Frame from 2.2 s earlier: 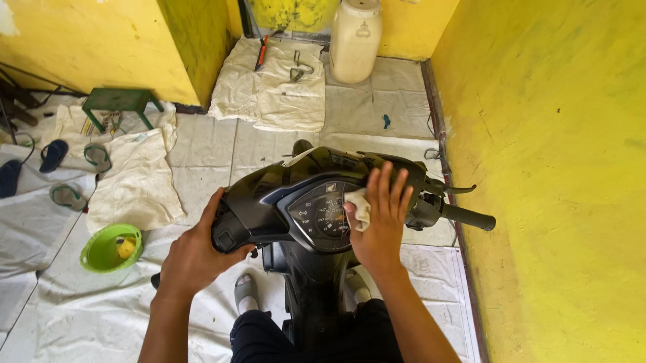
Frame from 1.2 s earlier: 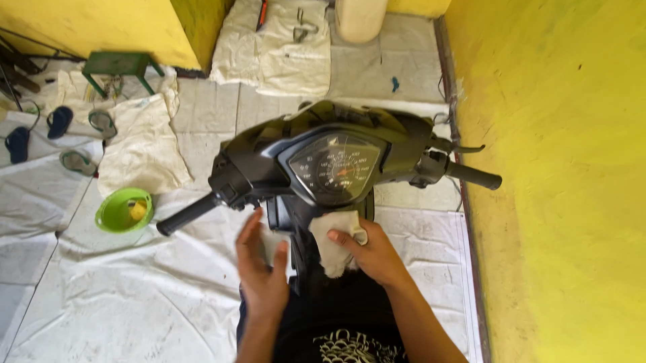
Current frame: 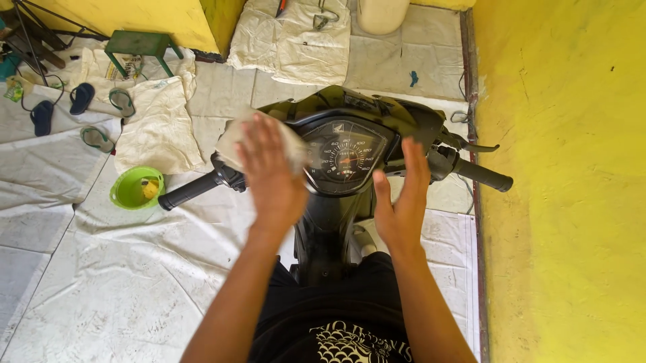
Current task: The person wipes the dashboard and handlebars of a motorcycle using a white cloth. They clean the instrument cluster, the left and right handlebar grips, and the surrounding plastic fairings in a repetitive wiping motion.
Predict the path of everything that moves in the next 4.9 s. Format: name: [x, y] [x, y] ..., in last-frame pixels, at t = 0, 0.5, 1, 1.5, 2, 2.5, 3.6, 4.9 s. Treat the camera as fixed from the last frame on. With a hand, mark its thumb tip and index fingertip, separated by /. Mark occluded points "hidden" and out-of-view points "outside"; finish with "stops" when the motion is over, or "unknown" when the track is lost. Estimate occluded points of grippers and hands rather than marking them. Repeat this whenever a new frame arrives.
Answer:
white cloth: [262, 144] [296, 146] [323, 160] [335, 132] [304, 151] [365, 165] [276, 143] [339, 124]
left hand: [295, 156]/[267, 117] [334, 177]/[308, 126] [346, 194]/[333, 139] [356, 166]/[346, 105] [336, 182]/[311, 129] [373, 201]/[380, 146] [312, 174]/[287, 122] [358, 159]/[344, 98]
right hand: [380, 171]/[406, 142] [391, 108]/[396, 96] [397, 107]/[395, 96] [404, 98]/[398, 98] [407, 96]/[406, 98] [410, 99]/[406, 97] stops

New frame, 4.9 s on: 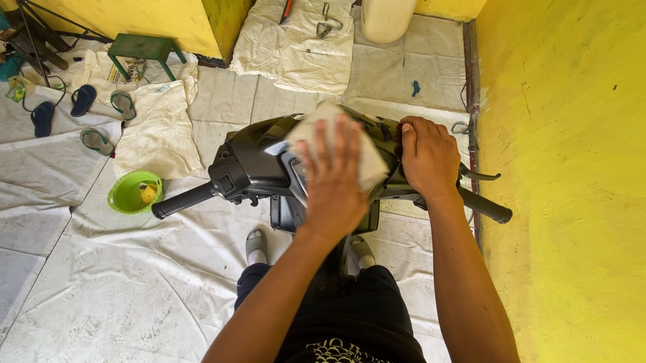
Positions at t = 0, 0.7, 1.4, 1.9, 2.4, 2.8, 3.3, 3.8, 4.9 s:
white cloth: [337, 147] [261, 150] [342, 187] [413, 167] [302, 151] [275, 144] [402, 153] [257, 150] [365, 186]
left hand: [357, 182]/[342, 122] [299, 181]/[266, 126] [359, 234]/[356, 177] [411, 204]/[431, 157] [315, 184]/[306, 127] [305, 165]/[278, 121] [403, 179]/[419, 140] [280, 179]/[261, 124] [367, 229]/[381, 178]
right hand: [410, 125]/[406, 124] [408, 128]/[413, 123] [423, 126]/[419, 125] [439, 113]/[420, 126] [435, 118]/[428, 126] [433, 114]/[426, 125] [448, 114]/[433, 126] [438, 117]/[432, 126] [429, 121]/[420, 129]

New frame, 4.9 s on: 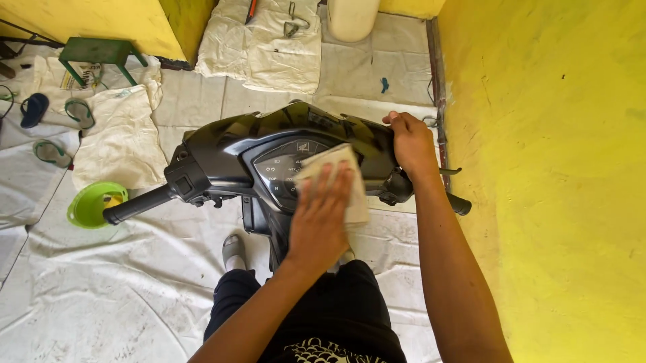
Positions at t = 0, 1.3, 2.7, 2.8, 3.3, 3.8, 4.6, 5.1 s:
white cloth: [334, 182] [188, 175] [271, 287] [270, 283] [285, 280] [301, 289] [292, 292] [289, 287]
black motorcycle handlebar with dashboard: [300, 173] [314, 171] [309, 177] stops
left hand: [339, 224]/[349, 172] [222, 213]/[179, 161] [249, 299]/[259, 266] [256, 294]/[256, 258] [262, 294]/[252, 245] [286, 292]/[278, 257] [235, 275]/[216, 251] [280, 280]/[290, 266]
right hand: [393, 114]/[386, 123] [400, 118]/[392, 130] [307, 280]/[307, 277] [308, 284]/[306, 284] [303, 316]/[299, 279] [308, 310]/[302, 286] [340, 273]/[323, 263] [298, 312]/[301, 282]

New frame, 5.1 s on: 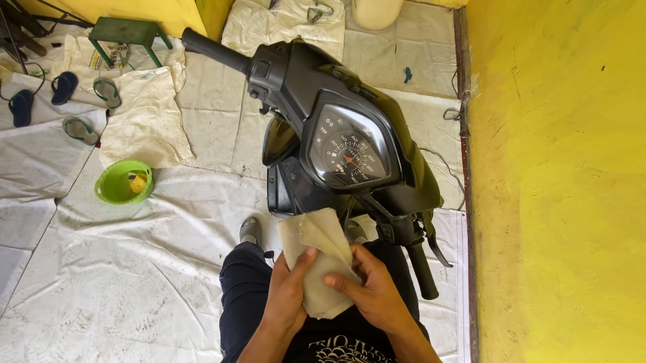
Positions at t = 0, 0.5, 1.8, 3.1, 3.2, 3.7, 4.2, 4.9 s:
white cloth: [319, 257] [324, 262] [321, 251] [304, 152] [319, 158] [328, 173] [315, 161] [312, 111]
black motorcycle handlebar with dashboard: [350, 147] [350, 147] [344, 147] [336, 145] [337, 144] [336, 140] [343, 148] [345, 148]
left hand: [310, 250]/[318, 238] [302, 246]/[322, 241] [312, 246]/[315, 228] [330, 178]/[317, 130] [345, 185]/[331, 137] [267, 163]/[285, 145] [245, 117]/[241, 99] [220, 109]/[232, 103]
right hand: [329, 280]/[330, 253] [332, 259]/[347, 249] [394, 218]/[420, 210] [449, 161]/[455, 146] [415, 182]/[421, 167] [326, 187]/[345, 151] [305, 167]/[341, 130] [236, 110]/[249, 101]

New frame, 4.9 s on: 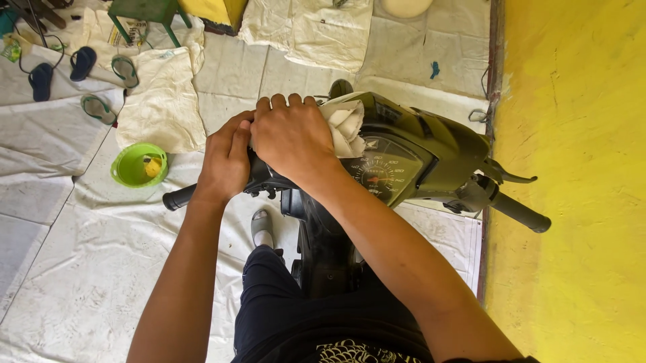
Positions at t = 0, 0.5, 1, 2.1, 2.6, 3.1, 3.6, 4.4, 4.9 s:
white cloth: [341, 128] [457, 140] [474, 186] [376, 213] [393, 168] [373, 163] [379, 192] [352, 189] [263, 191]
left hand: [243, 123]/[255, 114] [244, 128]/[260, 117] [245, 127]/[257, 115] [246, 138]/[253, 123] [244, 139]/[251, 125] [243, 139]/[250, 125] [242, 138]/[250, 124] [252, 147]/[251, 126] [238, 139]/[253, 128]
right hand: [260, 124]/[274, 114] [463, 125]/[469, 108] [483, 188]/[500, 168] [390, 204]/[414, 201] [379, 168]/[392, 154] [335, 187]/[364, 147] [367, 211]/[388, 184] [352, 192]/[352, 176] [275, 213]/[257, 194]

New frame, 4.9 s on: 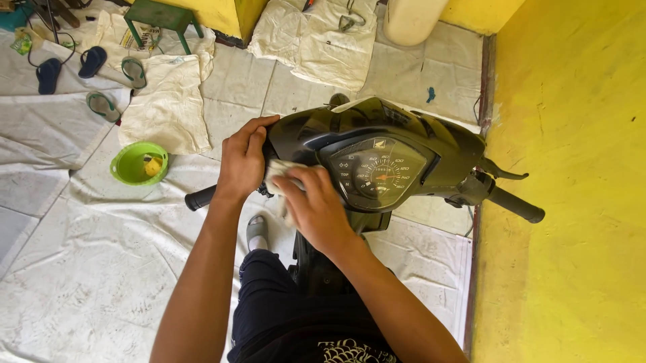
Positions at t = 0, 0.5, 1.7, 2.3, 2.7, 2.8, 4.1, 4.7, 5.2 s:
white cloth: [282, 179] [353, 145] [288, 175] [443, 186] [260, 175] [262, 172] [476, 174] [335, 159] [418, 117]
left hand: [261, 130]/[275, 122] [268, 130]/[276, 123] [267, 128]/[274, 123] [236, 113]/[260, 122] [235, 110]/[261, 131] [235, 110]/[263, 130] [292, 155]/[277, 120] [276, 125]/[279, 116] [280, 120]/[280, 115]
right hand: [290, 202]/[277, 181] [358, 128]/[348, 110] [298, 205]/[284, 185] [448, 183]/[469, 162] [269, 199]/[259, 173] [266, 207]/[258, 175] [503, 174]/[515, 158] [319, 183]/[317, 148] [422, 121]/[424, 108]

